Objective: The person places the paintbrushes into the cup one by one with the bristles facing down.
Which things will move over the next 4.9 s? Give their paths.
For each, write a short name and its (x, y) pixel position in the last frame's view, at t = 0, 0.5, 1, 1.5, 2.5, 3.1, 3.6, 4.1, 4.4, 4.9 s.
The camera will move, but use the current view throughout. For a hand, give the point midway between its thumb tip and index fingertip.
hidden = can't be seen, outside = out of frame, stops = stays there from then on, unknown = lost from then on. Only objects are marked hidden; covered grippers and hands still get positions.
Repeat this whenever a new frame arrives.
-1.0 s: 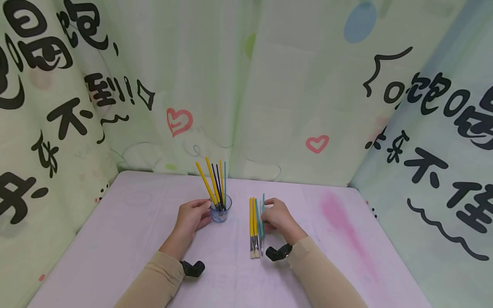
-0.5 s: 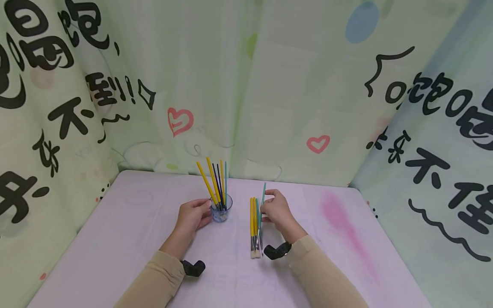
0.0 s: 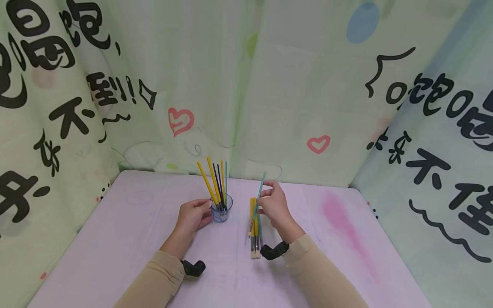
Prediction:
thin teal paintbrush: (257, 204) (254, 193) (249, 183) (240, 176) (231, 185) stops
right hand: (266, 190) (265, 180) (262, 170) (252, 166) (241, 175) (240, 178) (244, 182) (250, 186) (255, 189) (261, 194)

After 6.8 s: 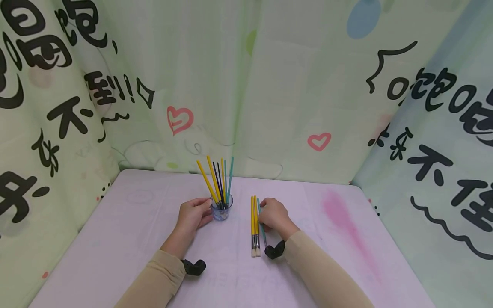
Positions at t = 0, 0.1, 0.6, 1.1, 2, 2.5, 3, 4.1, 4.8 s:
thin teal paintbrush: (263, 225) (263, 225) (265, 225) (264, 219) (258, 198) (251, 183) (242, 181) (232, 185) (232, 184)
right hand: (267, 212) (267, 212) (269, 212) (271, 203) (272, 184) (265, 172) (255, 170) (241, 181) (247, 187)

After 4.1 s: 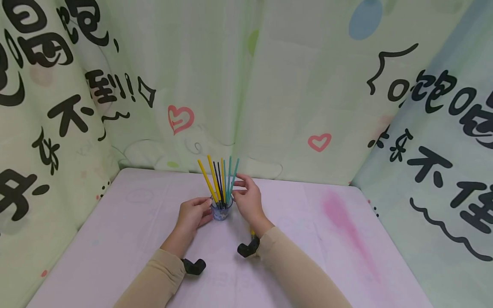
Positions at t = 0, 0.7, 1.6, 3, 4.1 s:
right hand: (241, 180) (247, 186) (262, 196) (264, 211) (263, 200)

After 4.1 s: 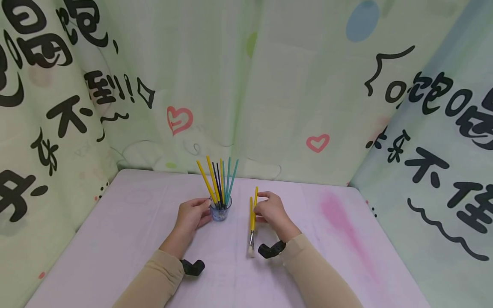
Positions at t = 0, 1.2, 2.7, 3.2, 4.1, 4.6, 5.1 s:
yellow flat paintbrush: (253, 220) (249, 185) (235, 187) stops
right hand: (262, 201) (267, 170) (247, 176) (246, 178) (255, 183) (262, 188) (264, 197)

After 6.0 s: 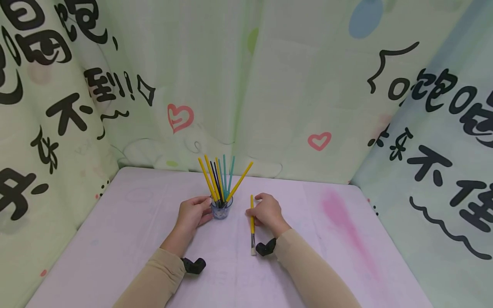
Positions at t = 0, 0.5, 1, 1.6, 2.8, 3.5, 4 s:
yellow flat paintbrush: (253, 225) (254, 225) (256, 225) (255, 212) (249, 184) (241, 189) (240, 192)
right hand: (257, 206) (261, 207) (263, 205) (268, 189) (267, 170) (257, 178) (254, 183)

